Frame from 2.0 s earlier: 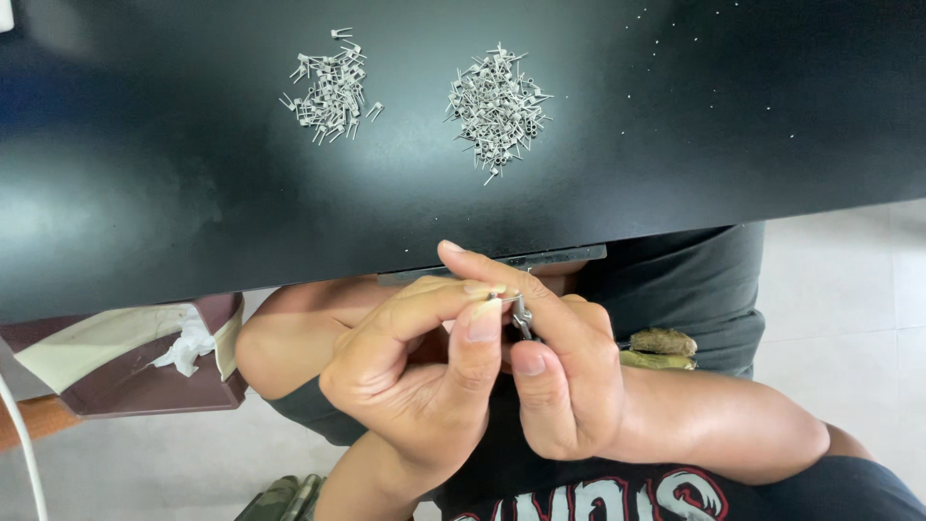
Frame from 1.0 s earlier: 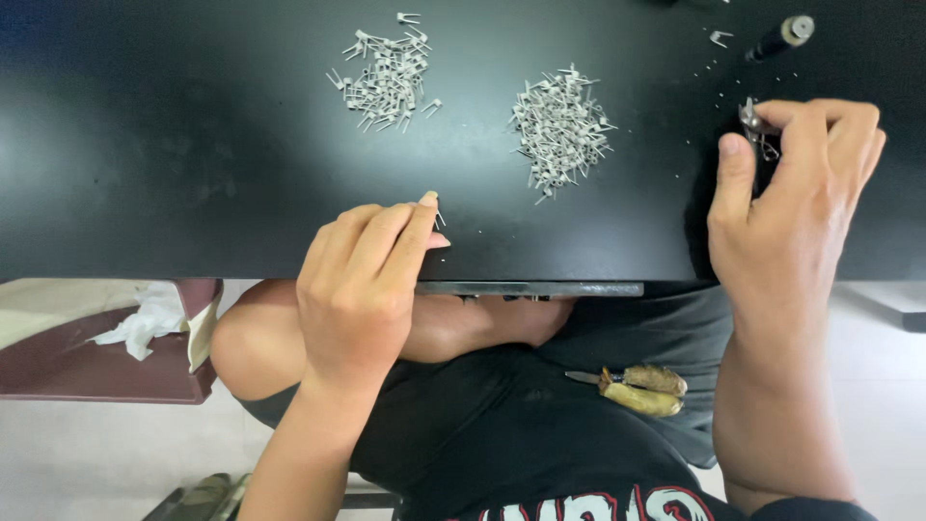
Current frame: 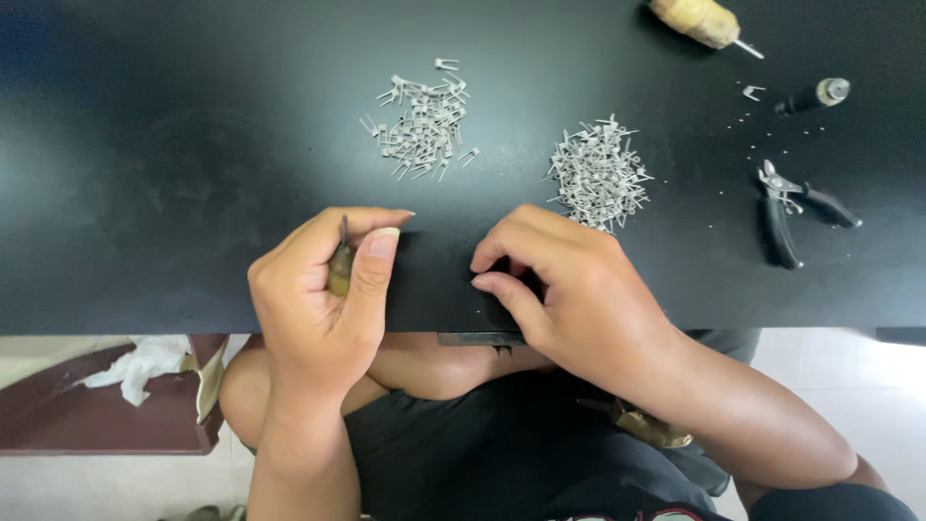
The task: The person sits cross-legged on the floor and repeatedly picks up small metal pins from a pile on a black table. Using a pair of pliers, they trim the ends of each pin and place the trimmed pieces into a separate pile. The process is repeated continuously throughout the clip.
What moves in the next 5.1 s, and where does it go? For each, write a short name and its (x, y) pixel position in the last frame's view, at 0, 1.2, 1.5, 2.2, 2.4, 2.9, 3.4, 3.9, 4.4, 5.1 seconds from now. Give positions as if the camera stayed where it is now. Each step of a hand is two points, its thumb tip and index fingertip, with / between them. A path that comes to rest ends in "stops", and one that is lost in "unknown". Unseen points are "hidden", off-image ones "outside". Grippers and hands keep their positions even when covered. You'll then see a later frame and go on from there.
black-handled wire cutters: (791, 201) (791, 201) (791, 201) (791, 201) (791, 201) (791, 201) (791, 201) (796, 211) (760, 511) outside
wooden-handled metal rod tool: (342, 265) (507, 346) (485, 325) (376, 279) (379, 279) (540, 428) (623, 470) (619, 451) (734, 489) (735, 505)
small two-legged metal coil pin: hidden (587, 316) (582, 290) (620, 280) (621, 281) (637, 353) (678, 425) (683, 407) (743, 485) (744, 503)
left hand: (382, 229)/(403, 228) (577, 312)/(577, 302) (559, 293)/(543, 246) (425, 235)/(435, 225) (429, 235)/(438, 227) (592, 397)/(615, 345) (665, 458)/(672, 404) (680, 422)/(664, 391) (742, 509)/(724, 463) outside/(725, 474)
right hand: (484, 274)/(486, 278) (587, 325)/(623, 296) (586, 293)/(591, 278) (622, 284)/(625, 273) (623, 285)/(626, 272) (657, 364)/(650, 366) (689, 425)/(682, 428) (811, 245)/(879, 186) outside/(687, 389) outside/(700, 405)

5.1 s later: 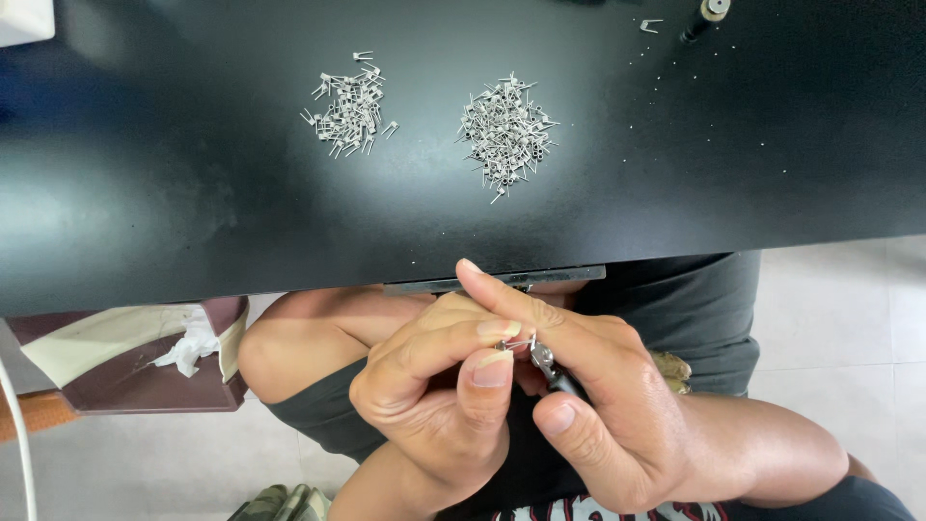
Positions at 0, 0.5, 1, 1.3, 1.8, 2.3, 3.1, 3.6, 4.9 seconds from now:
black-handled wire cutters: (557, 378) (549, 377) (538, 364) (536, 362) (557, 329) (681, 131) (667, 137) stops
wooden-handled metal rod tool: (501, 346) (500, 348) (495, 336) (488, 336) hidden hidden (376, 203) (269, 200) (261, 207)
small two-legged metal coil pin: (511, 344) (510, 347) (505, 335) (498, 336) (513, 344) (439, 231) (411, 219) (411, 219) hidden
left hand: (497, 356)/(509, 329) (492, 361)/(504, 334) (487, 346)/(502, 331) (482, 348)/(498, 332) (490, 336)/(506, 320) (428, 212)/(433, 220) (383, 216)/(362, 183) (281, 166)/(327, 165) (285, 169)/(315, 172)
right hand: (549, 410)/(479, 271) (536, 403)/(487, 271) (527, 389)/(473, 274) (530, 389)/(470, 273) (573, 357)/(483, 267) (653, 129)/(661, 124) (691, 86)/(668, 120) (535, 135)/(517, 143) (488, 179)/(490, 184)

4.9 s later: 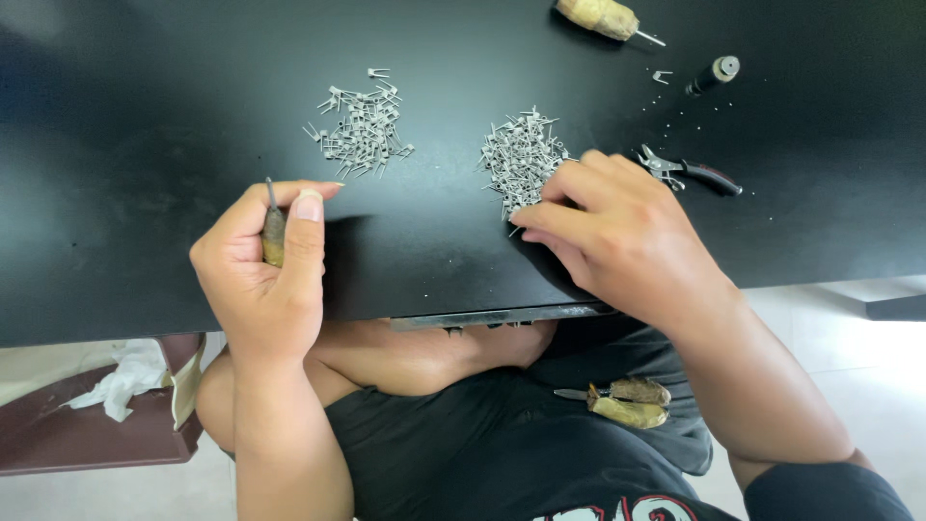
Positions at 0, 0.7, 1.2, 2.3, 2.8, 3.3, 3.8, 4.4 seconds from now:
wooden-handled metal rod tool: (273, 234) (294, 245) (529, 403) (500, 389) (490, 414) (476, 439) (489, 448) (467, 435)
flat-nose pliers with yellowish wrapped handles: (619, 402) (619, 402) (619, 402) (599, 414) (590, 393) (585, 410) (600, 430) (594, 433)
small two-legged metal coil pin: hidden (556, 166) (582, 347) (556, 345) (537, 357) (533, 366) (547, 372) (526, 372)
left hand: (307, 194)/(335, 197) (271, 200)/(325, 200) (571, 390)/(578, 336) (546, 358)/(549, 337) (545, 392)/(537, 360) (542, 415)/(541, 373) (552, 419)/(552, 388) (525, 409)/(534, 386)
right hand: (523, 215)/(525, 221) (556, 165)/(559, 132) (589, 356)/(597, 349) (625, 423)/(596, 397) (592, 414)/(551, 367) (590, 435)/(539, 376) (601, 455)/(551, 391) (601, 458)/(546, 411)

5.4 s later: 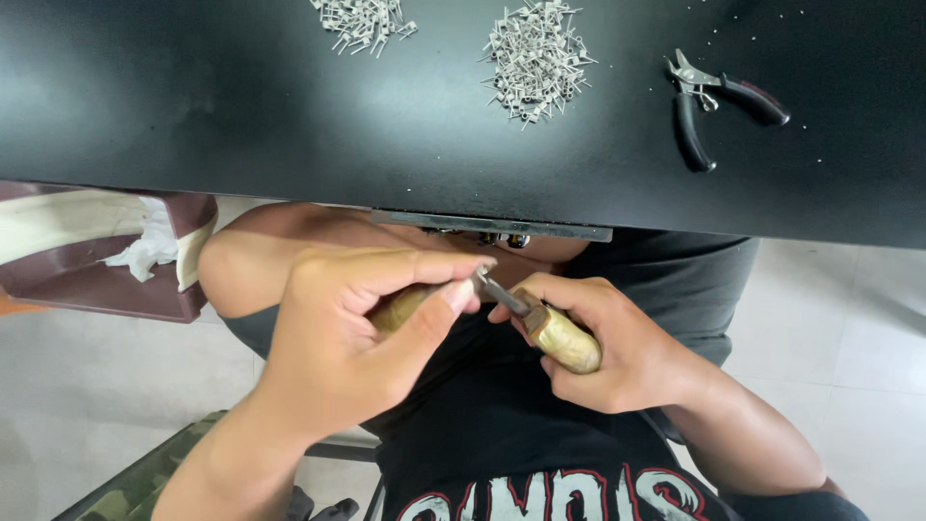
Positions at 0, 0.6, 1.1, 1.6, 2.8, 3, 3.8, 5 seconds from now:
wooden-handled metal rod tool: (404, 307) (444, 308) hidden hidden (417, 252) (405, 265) (393, 282) (387, 294)
flat-nose pliers with yellowish wrapped handles: (554, 331) (592, 340) (602, 384) (603, 415) (559, 300) (556, 303) (541, 314) (546, 355)
small two-legged metal coil pin: (483, 271) (456, 307) (484, 421) (502, 465) (481, 200) (483, 212) (484, 244) (484, 275)
left hand: (459, 285)/(483, 270) (428, 302)/(447, 296) (464, 421)/(466, 408) (489, 474)/(499, 439) (466, 224)/(464, 203) (467, 234)/(475, 210) (475, 257)/(486, 236) (468, 253)/(463, 273)
right hand: (553, 360)/(499, 329) (555, 330)/(545, 277) (622, 402)/(562, 309) (589, 388)/(552, 346) (536, 322)/(515, 258) (548, 317)/(518, 259) (530, 336)/(493, 273) (523, 386)/(474, 330)

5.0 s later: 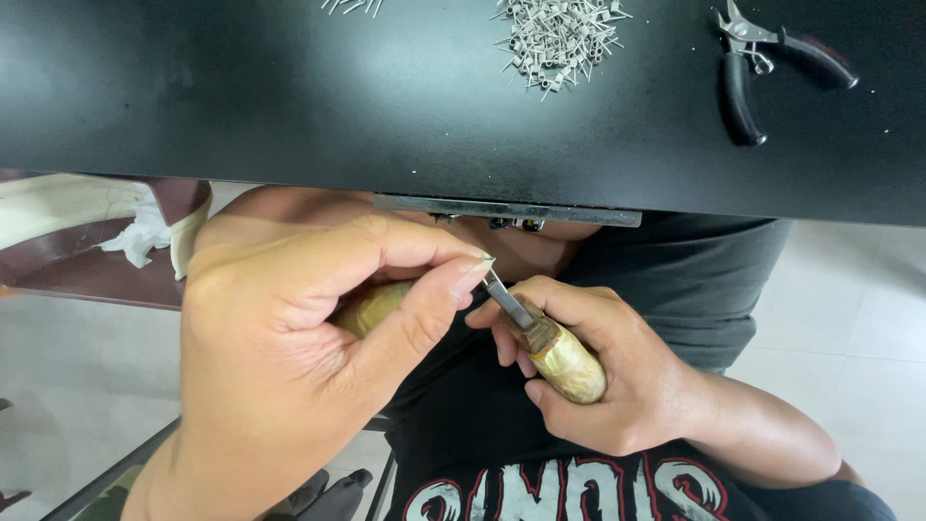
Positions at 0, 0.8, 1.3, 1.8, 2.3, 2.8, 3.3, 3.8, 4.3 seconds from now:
wooden-handled metal rod tool: (379, 305) (387, 335) (391, 354) (399, 361) (393, 364) (400, 359) (359, 272) hidden hidden
flat-nose pliers with yellowish wrapped handles: (557, 352) (593, 407) (576, 360) (561, 372) (551, 383) (554, 373) (579, 332) (572, 258) (496, 199)
small two-legged metal coil pin: (489, 271) (507, 378) (499, 309) (515, 310) (519, 313) (524, 311) (482, 226) (434, 125) outside
left hand: (471, 257)/(466, 277) (496, 411)/(488, 358) (482, 297)/(460, 323) (481, 318)/(473, 332) (452, 305)/(443, 317) (467, 291)/(458, 302) (459, 208)/(451, 224) (388, 114)/(411, 96) (373, 101)/(392, 86)
right hand: (532, 384)/(478, 325) (567, 426)/(518, 389) (561, 364)/(521, 301) (538, 379)/(513, 328) (525, 391)/(508, 352) (535, 375)/(502, 324) (570, 355)/(535, 288) (524, 202)/(542, 211) (455, 150)/(475, 163)

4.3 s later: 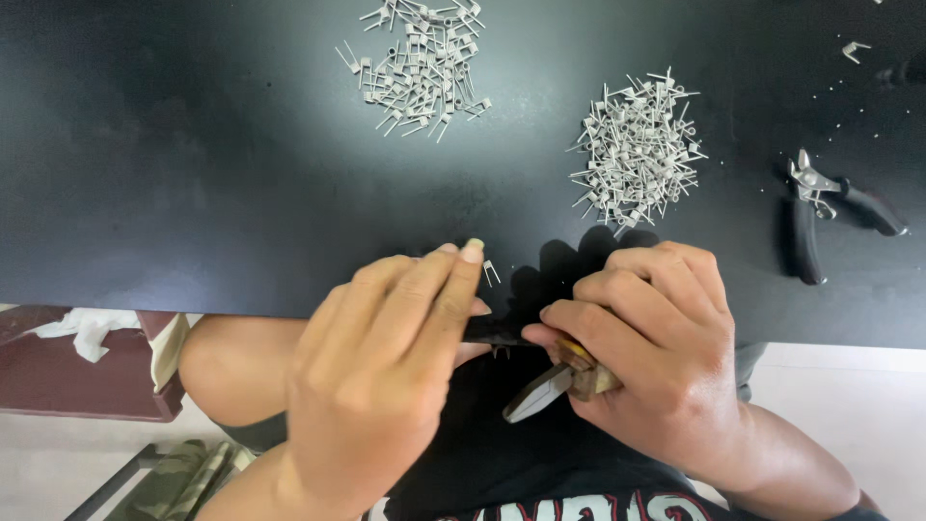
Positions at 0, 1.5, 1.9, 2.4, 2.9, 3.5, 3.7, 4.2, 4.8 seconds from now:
wooden-handled metal rod tool: hidden (298, 228) (313, 237) (458, 397) outside (545, 504) (542, 491) (555, 487) outside
flat-nose pliers with yellowish wrapped handles: (586, 376) (615, 157) (775, 115) (837, 345) outside outside (635, 447) (661, 460) (664, 483)
small two-legged metal coil pin: hidden hidden hidden (701, 328) outside (635, 444) (629, 429) (604, 400) (612, 424)
left hand: (454, 276)/(472, 253) (347, 182)/(368, 221) (298, 188)/(368, 196) (493, 378)/(471, 454) outside/(705, 491) (629, 468)/(615, 434) (621, 456)/(613, 413) (628, 475)/(619, 421) (633, 504)/(629, 458)
right hand: (534, 313)/(553, 323) (638, 158)/(614, 129) (663, 122)/(675, 86) (689, 327)/(722, 337) outside/(732, 515) outside (597, 497)/(589, 409) (666, 481)/(614, 416) (663, 496)/(627, 432)

